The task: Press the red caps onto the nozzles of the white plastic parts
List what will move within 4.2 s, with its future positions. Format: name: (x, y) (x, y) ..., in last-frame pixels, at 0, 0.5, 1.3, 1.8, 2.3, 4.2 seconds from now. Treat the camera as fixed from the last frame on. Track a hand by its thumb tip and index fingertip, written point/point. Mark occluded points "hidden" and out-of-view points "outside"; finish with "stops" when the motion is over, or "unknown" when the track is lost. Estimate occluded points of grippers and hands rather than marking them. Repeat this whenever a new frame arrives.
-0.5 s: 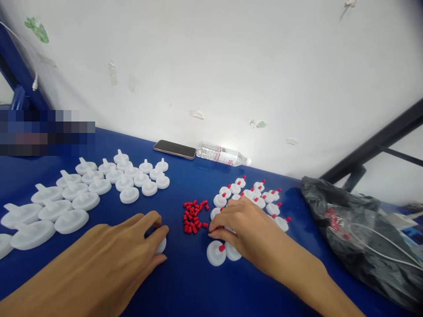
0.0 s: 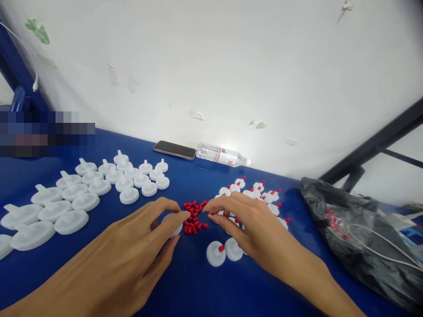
white plastic nozzle part: (176, 230) hidden hidden (209, 267) (176, 251) hidden
white plastic nozzle part: (71, 220) (71, 220) (71, 220) (71, 220) (71, 220) (152, 241)
small red cap: hidden (195, 238) (200, 241) (194, 243) (189, 245) hidden
right hand: (213, 217)/(202, 218) (189, 241)/(184, 244) (184, 286)/(198, 227) outside/(172, 273) (200, 263)/(200, 241) (207, 218)/(202, 227)

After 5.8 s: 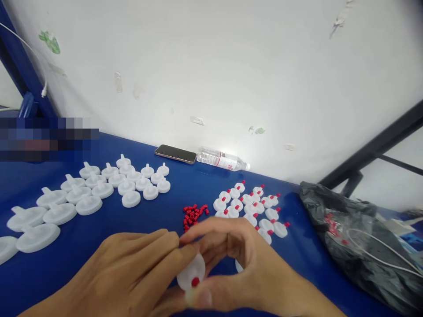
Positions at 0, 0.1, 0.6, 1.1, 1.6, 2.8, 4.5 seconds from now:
white plastic nozzle part: (191, 272) (187, 254) (212, 214) (207, 222) (219, 224) hidden hidden
white plastic nozzle part: (131, 199) (131, 199) (131, 199) (131, 199) (131, 199) (131, 199) (140, 220)
small red cap: (196, 282) (193, 256) hidden hidden hidden hidden hidden
right hand: outside/(179, 249) (177, 277)/(187, 241) (218, 206)/(212, 212) (210, 216)/(207, 224) (225, 215)/(222, 223) (222, 204)/(203, 191) (211, 238)/(219, 251)

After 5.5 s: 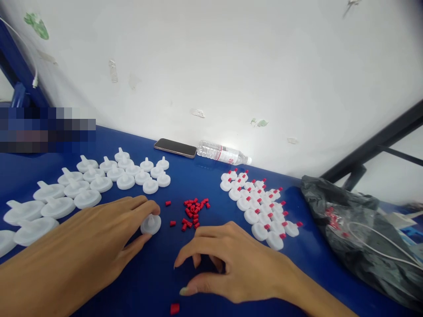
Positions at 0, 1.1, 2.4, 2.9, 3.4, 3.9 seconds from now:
white plastic nozzle part: (151, 224) (166, 229) hidden (192, 252) (193, 242) (221, 206)
small red cap: (174, 308) (196, 237) (203, 235) (207, 255) (203, 234) hidden
left hand: (142, 226)/(154, 212) (156, 232)/(173, 216) unknown
right hand: (170, 308)/(172, 274) (176, 240)/(189, 246) (195, 252)/(194, 219) (199, 277)/(172, 217) (198, 231)/(181, 212) (223, 195)/(217, 204)

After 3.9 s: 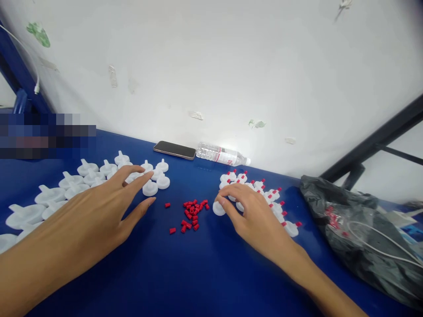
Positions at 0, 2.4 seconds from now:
white plastic nozzle part: (150, 188) (163, 217)
left hand: (148, 189)/(149, 172) (167, 213)/(170, 209)
right hand: (221, 196)/(215, 206) (196, 220)/(195, 221)

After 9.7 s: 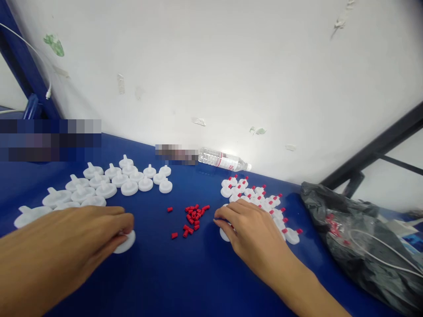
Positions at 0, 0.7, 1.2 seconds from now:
white plastic nozzle part: hidden (148, 233) (157, 232)
right hand: (218, 220)/(216, 225) (200, 230)/(196, 232) (207, 223)/(195, 221)

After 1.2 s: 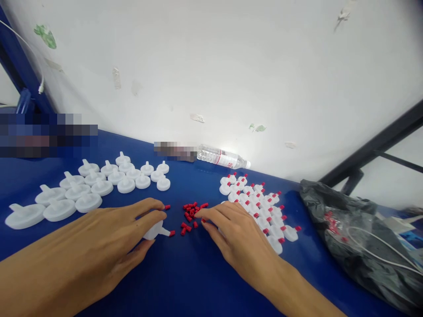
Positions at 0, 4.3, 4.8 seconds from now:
white plastic nozzle part: (89, 202) hidden (131, 223)
right hand: (205, 221)/(192, 219) (202, 226)/(195, 226) (196, 231)/(191, 232)

